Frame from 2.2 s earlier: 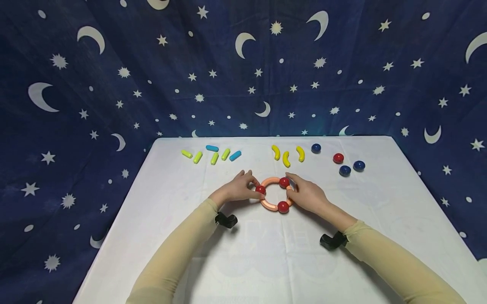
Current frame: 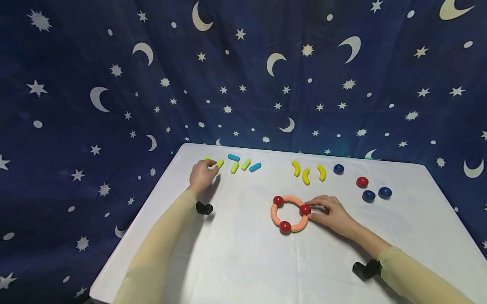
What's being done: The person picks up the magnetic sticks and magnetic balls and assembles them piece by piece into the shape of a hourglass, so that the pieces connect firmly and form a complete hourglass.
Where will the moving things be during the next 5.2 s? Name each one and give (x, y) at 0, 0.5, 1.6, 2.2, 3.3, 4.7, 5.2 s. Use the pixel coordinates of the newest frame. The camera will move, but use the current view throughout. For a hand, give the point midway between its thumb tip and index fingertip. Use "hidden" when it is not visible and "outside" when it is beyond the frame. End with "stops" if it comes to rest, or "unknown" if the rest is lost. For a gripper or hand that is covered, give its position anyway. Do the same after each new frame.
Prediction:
lime green magnetic stick: (219, 165) (221, 164) (267, 187) (279, 190) (279, 192) (304, 196) (305, 197)
left hand: (218, 166) (221, 165) (267, 188) (281, 191) (274, 204) (279, 195) (241, 164)

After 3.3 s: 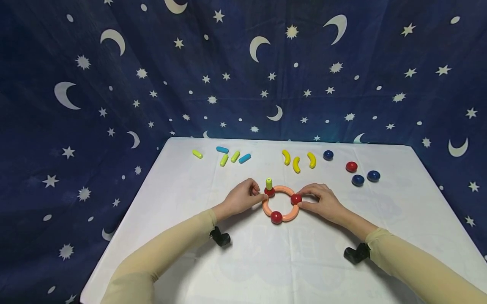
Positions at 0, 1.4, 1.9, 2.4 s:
lime green magnetic stick: (269, 184) (295, 187) stops
left hand: (264, 196) (270, 186) (229, 158) (223, 163)

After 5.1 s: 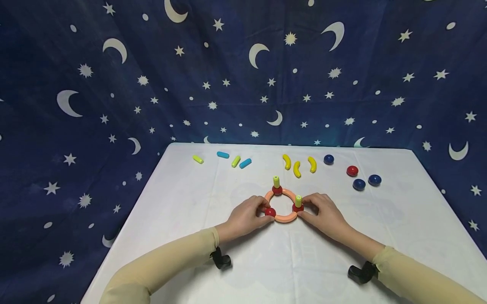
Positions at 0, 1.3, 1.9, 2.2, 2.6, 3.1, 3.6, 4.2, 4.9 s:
lime green magnetic stick: (298, 201) (275, 214) stops
lime green magnetic stick: (276, 182) (290, 191) stops
lime green magnetic stick: (198, 159) (198, 159) (195, 157) (196, 158) (200, 162) (206, 163) (251, 184) (260, 191) (261, 191)
left hand: (272, 215) (236, 173) (195, 157) (197, 156) (200, 162) (207, 164) (253, 185) (264, 192) (263, 197)
right hand: (301, 210) (292, 198) stops

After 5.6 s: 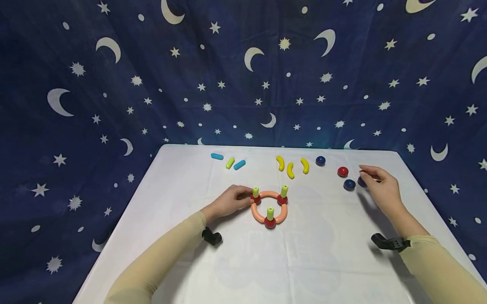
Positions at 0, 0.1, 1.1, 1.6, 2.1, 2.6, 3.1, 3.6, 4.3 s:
dark blue magnetic ball: (363, 182) (363, 182) (364, 180) (361, 169) (310, 166) (268, 177) (257, 185) stops
right hand: (364, 170) (372, 172) (371, 180) (368, 169) (314, 166) (270, 178) (260, 185) (272, 182) (283, 191)

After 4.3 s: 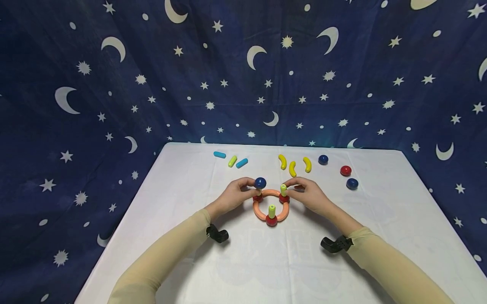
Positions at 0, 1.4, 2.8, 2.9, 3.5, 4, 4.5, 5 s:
lime green magnetic stick: (272, 212) (272, 211) (291, 197) stops
lime green magnetic stick: (259, 191) (264, 192) (271, 201) stops
dark blue magnetic ball: (260, 182) (272, 186) (272, 187) (273, 187) (278, 188) stops
left hand: (262, 190) (261, 195) (275, 190) (276, 190) (280, 192) (281, 193) (280, 194) (275, 192)
right hand: (285, 190) (284, 217) (293, 197) stops

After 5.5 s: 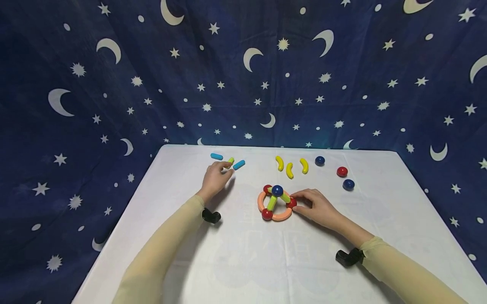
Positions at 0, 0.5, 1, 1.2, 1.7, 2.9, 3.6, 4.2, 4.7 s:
lime green magnetic stick: (230, 162) (230, 162) (230, 162) (229, 163) (226, 168) (250, 177) (254, 180) (257, 180) (263, 180)
left hand: (234, 168) (228, 163) (229, 163) (227, 165) (225, 169) (252, 181) (256, 184) (259, 184) (265, 184)

